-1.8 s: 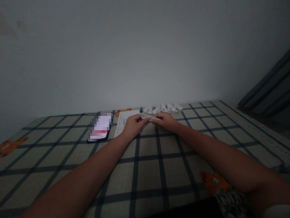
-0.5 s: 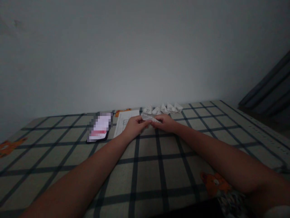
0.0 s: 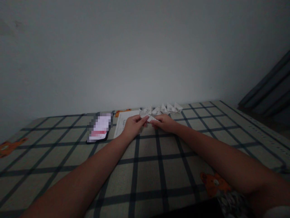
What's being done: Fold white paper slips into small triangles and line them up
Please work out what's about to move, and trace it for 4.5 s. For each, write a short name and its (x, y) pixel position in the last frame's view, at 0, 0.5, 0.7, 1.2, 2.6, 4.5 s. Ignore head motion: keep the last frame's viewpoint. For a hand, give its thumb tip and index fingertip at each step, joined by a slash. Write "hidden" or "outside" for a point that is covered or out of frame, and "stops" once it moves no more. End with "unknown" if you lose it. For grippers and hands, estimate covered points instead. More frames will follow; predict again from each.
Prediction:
folded white paper triangle: (149, 117) (150, 119) (150, 119) (149, 121) (151, 124) (166, 110)
left hand: (147, 117)/(146, 123) (148, 117)/(148, 124) (149, 118)/(149, 121) (148, 121)/(151, 115) (149, 124)/(150, 112) (161, 109)/(158, 106)
right hand: (151, 122)/(155, 128) (152, 123)/(157, 126) (152, 125)/(157, 125) (153, 121)/(154, 124) (154, 123)/(155, 123) (172, 117)/(172, 117)

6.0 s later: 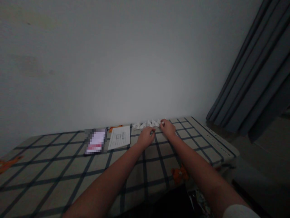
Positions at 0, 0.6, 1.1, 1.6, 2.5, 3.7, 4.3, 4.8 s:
white printed paper slip: (120, 137) (120, 137) (120, 136) (121, 137) (122, 136) (131, 125) (130, 124) (122, 129)
left hand: (153, 134)/(156, 131) (116, 134)/(119, 128) (120, 133)/(122, 128) (123, 133)/(126, 129) (127, 137)/(122, 132) (128, 135)/(118, 130) (130, 136)/(126, 130) (119, 130)/(120, 125)
right hand: (162, 124)/(161, 122) (120, 144)/(119, 140) (124, 140)/(124, 141) (126, 136)/(125, 138) (124, 133)/(126, 137) (139, 123)/(136, 127) (137, 123)/(135, 127) (127, 129)/(125, 129)

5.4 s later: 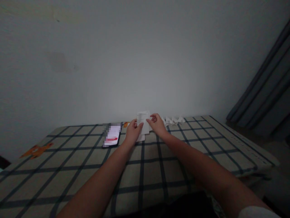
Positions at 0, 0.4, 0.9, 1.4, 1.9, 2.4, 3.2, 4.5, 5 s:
white printed paper slip: (144, 122) (152, 127) (151, 130) (152, 131) (151, 132) (151, 131) (153, 131) (153, 128) (152, 126)
left hand: (143, 123)/(142, 120) (152, 125)/(149, 122) (150, 127)/(150, 125) (151, 127)/(151, 125) (151, 126)/(151, 125) (150, 127)/(151, 126) (147, 124)/(149, 124) (149, 125)/(149, 127) (149, 125)/(148, 129)
right hand: (148, 120)/(150, 117) (155, 124)/(154, 127) (156, 125)/(156, 129) (156, 124)/(156, 128) (156, 125)/(157, 129) (156, 125)/(157, 130) (156, 125)/(157, 129) (157, 124)/(157, 127) (157, 123)/(157, 126)

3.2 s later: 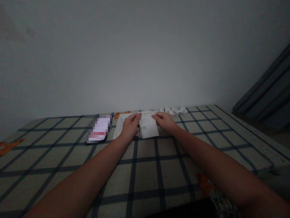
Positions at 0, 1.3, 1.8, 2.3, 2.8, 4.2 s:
white printed paper slip: (148, 124) (148, 120) (148, 117) (149, 115) (150, 113) (148, 117)
left hand: (141, 115)/(144, 116) (144, 116)/(144, 119) (144, 117)/(143, 121) (145, 118)/(145, 122) (146, 118)/(146, 122) (143, 117)/(145, 118)
right hand: (153, 116)/(154, 122) (154, 115)/(154, 118) (154, 114)/(154, 118) (155, 113)/(155, 117) stops

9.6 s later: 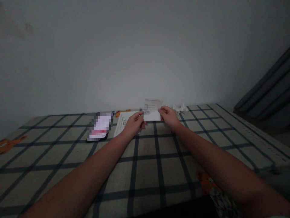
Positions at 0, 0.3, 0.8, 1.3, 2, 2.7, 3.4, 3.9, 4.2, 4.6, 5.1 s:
white printed paper slip: (153, 110) (153, 110) (146, 117) (144, 113) (146, 113) (151, 116) (151, 119) (150, 115) (151, 115) (148, 113) (148, 115)
left hand: (144, 118)/(146, 113) (144, 118)/(146, 113) (143, 115)/(144, 113) (141, 114)/(143, 112) (142, 115)/(144, 112) (147, 117)/(147, 120) (148, 121)/(148, 122) (146, 118)/(147, 118) (148, 119)/(148, 121) (148, 118)/(148, 119) (150, 121)/(149, 120)
right hand: (158, 110)/(158, 111) (158, 110)/(158, 111) (153, 117)/(153, 118) (153, 119)/(150, 117) (153, 118)/(151, 118) (155, 112)/(156, 109) (155, 114)/(154, 115) (154, 115)/(153, 117) (154, 114)/(157, 119) (153, 116)/(155, 121) (153, 117)/(155, 122)

